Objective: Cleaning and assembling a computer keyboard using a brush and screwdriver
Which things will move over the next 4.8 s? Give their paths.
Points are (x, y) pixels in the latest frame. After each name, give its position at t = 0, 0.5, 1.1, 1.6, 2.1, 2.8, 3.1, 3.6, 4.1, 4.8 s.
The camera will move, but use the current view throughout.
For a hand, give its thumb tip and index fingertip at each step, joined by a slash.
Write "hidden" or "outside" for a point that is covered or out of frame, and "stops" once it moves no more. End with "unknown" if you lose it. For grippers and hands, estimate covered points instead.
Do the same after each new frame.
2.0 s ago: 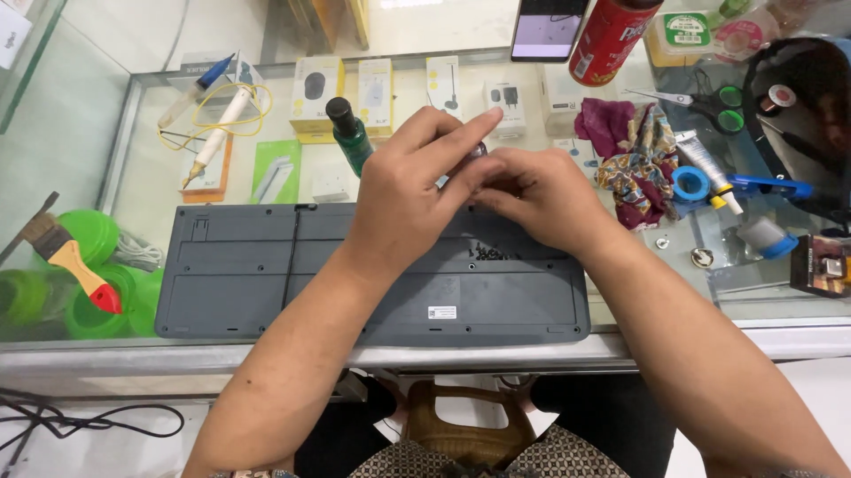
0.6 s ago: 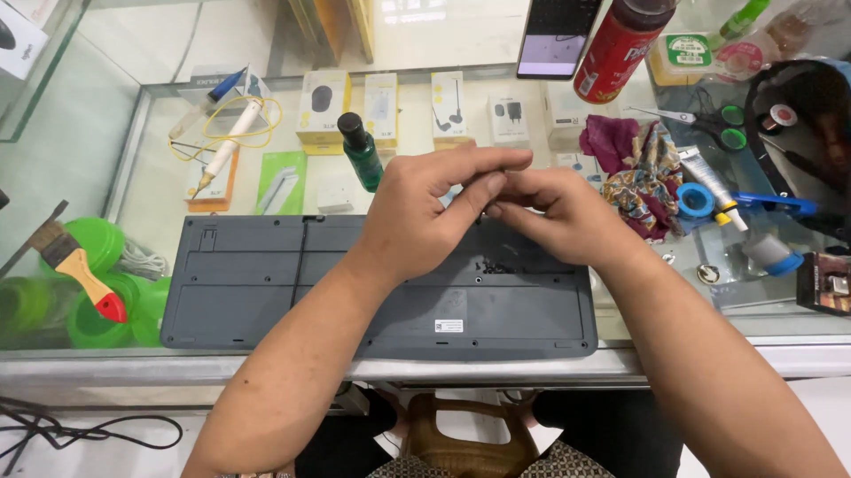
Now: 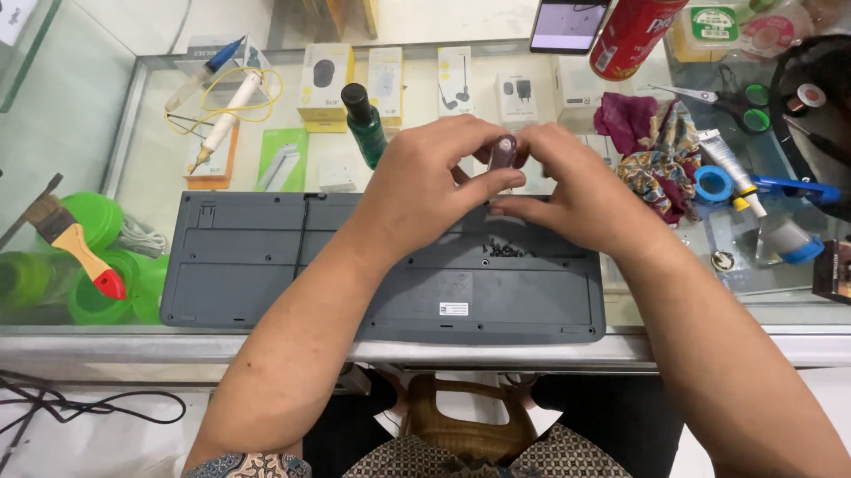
screwdriver with translucent purple and red handle: (501, 162) (457, 139) (458, 136) (439, 115) (449, 122) (486, 165) (489, 210) (487, 212) (496, 230) (507, 234)
small black screw: hidden hidden hidden (502, 175) (503, 170) (498, 246) hidden hidden hidden hidden
left hand: (519, 170)/(514, 143) (478, 116)/(453, 136) (471, 110)/(455, 125) (437, 91)/(435, 96) (454, 107)/(443, 101) (508, 146)/(479, 149) (514, 216)/(487, 210) (508, 217)/(486, 213) (519, 239)/(497, 228) (534, 226)/(555, 200)
right hand: (493, 209)/(497, 155) (484, 254)/(470, 249) (499, 216)/(499, 214) (508, 182)/(523, 168) (510, 174)/(524, 156) (514, 188)/(505, 172) (494, 213)/(499, 212) (495, 213)/(493, 209) (500, 214)/(493, 207) (517, 247)/(495, 233)

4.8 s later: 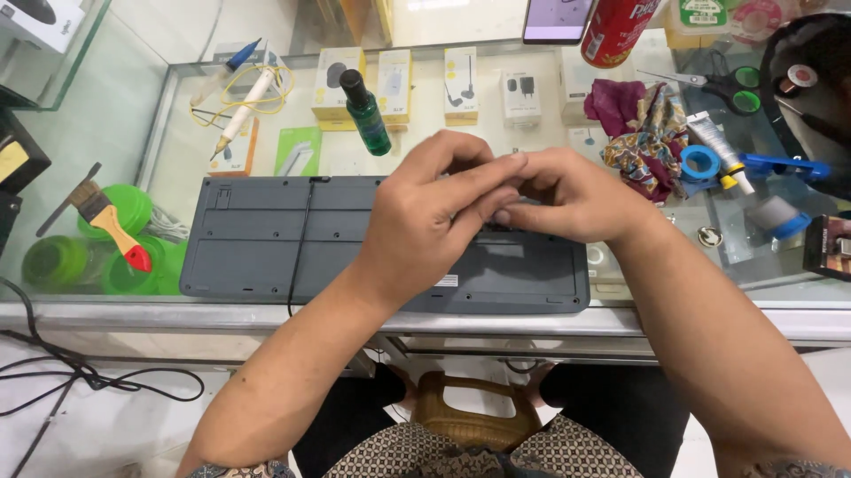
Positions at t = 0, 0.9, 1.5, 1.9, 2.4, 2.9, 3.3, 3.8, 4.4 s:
screwdriver with translucent purple and red handle: (484, 197) (473, 199) (486, 206) (481, 196) (485, 203) (485, 200) (332, 143) (286, 172) (292, 177)
left hand: (503, 183)/(517, 155) (512, 191)/(491, 165) (455, 218)/(453, 167) (492, 226)/(468, 217) (485, 222)/(478, 217) (485, 220)/(484, 195) (316, 120)/(314, 102) (264, 154)/(262, 139) (278, 160)/(272, 143)
right hand: (498, 213)/(479, 202) (465, 224)/(475, 204) (487, 218)/(474, 200) (483, 207)/(476, 193) (485, 209)/(473, 180) (474, 218)/(470, 167) (490, 217)/(483, 215) (481, 231)/(484, 221) (479, 178)/(465, 174)

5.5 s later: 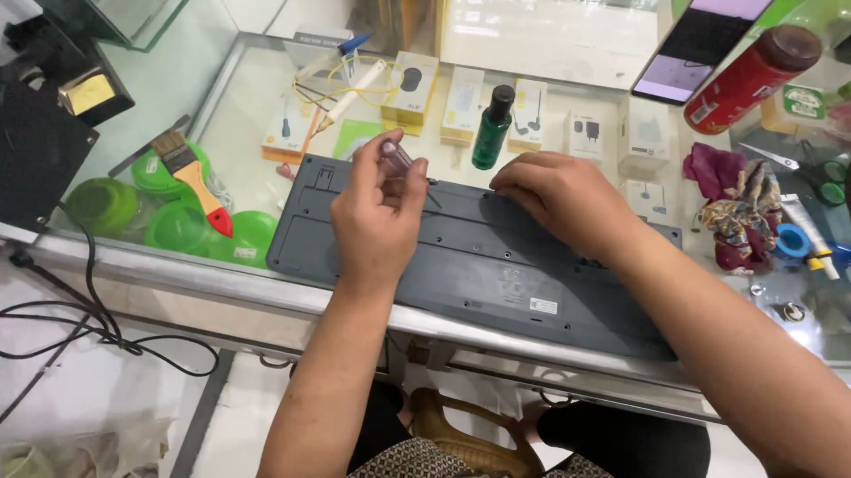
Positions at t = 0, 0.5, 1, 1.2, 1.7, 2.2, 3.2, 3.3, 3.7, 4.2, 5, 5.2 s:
screwdriver with translucent purple and red handle: (411, 174) (406, 172) (465, 120) (473, 132) (473, 138) (498, 145) (523, 149) (525, 150) (506, 157) (507, 153) stops
left hand: (416, 161)/(395, 135) (416, 163)/(392, 136) (479, 105)/(454, 95) (490, 107)/(463, 105) (488, 113)/(464, 116) (518, 141)/(495, 125) (556, 146)/(571, 116) (563, 140)/(579, 124) (541, 131)/(562, 95) (530, 132)/(551, 95) (546, 139)/(536, 127) (542, 143)/(551, 133)
right hand: (509, 191)/(499, 192) (498, 191)/(483, 194) (537, 217)/(515, 198) (545, 221)/(520, 207) (554, 216)/(525, 203) (551, 218)/(522, 204) (552, 220)/(526, 207) (551, 219)/(526, 204) (511, 194)/(497, 162) (493, 183)/(504, 181) (507, 179)/(497, 174) (512, 172)/(503, 161)

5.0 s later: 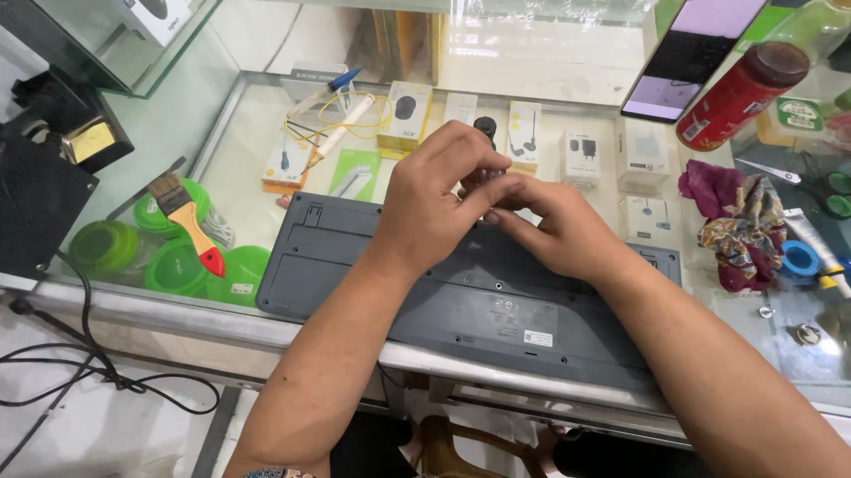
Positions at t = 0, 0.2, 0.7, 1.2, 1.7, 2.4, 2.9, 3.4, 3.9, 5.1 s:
screwdriver with translucent purple and red handle: (485, 182) (487, 182) (491, 183) (496, 184) hidden hidden hidden hidden (498, 186) (453, 155)
left hand: (520, 175)/(509, 163) (517, 179)/(524, 169) (521, 181)/(512, 165) (523, 183)/(514, 163) (508, 174)/(533, 157) (504, 176)/(545, 158) (513, 175)/(534, 170) (523, 181)/(524, 170) (524, 190)/(513, 170) (465, 143)/(459, 134)
right hand: (491, 211)/(480, 206) (494, 204)/(484, 195) (491, 211)/(494, 196) (481, 208)/(489, 209) (487, 210)/(482, 205) (487, 214)/(484, 204) (483, 217)/(472, 206) (477, 220)/(475, 195) (480, 213)/(490, 200) (587, 291)/(580, 287)

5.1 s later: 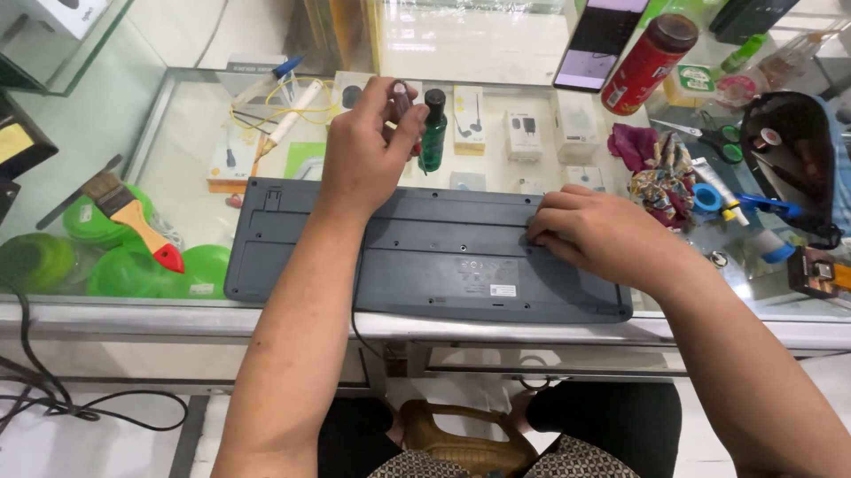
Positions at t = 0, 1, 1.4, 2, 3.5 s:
screwdriver with translucent purple and red handle: (410, 122) (407, 125) (451, 185) (477, 199) (492, 212)
left hand: (420, 109)/(414, 102) (422, 110)/(406, 109) (472, 172)/(467, 162) (490, 185)/(488, 176) (503, 208)/(509, 193)
right hand: (541, 242)/(535, 240) (468, 247)/(458, 247) (480, 224)/(462, 219) (471, 235)/(472, 232) (480, 246)/(463, 201)

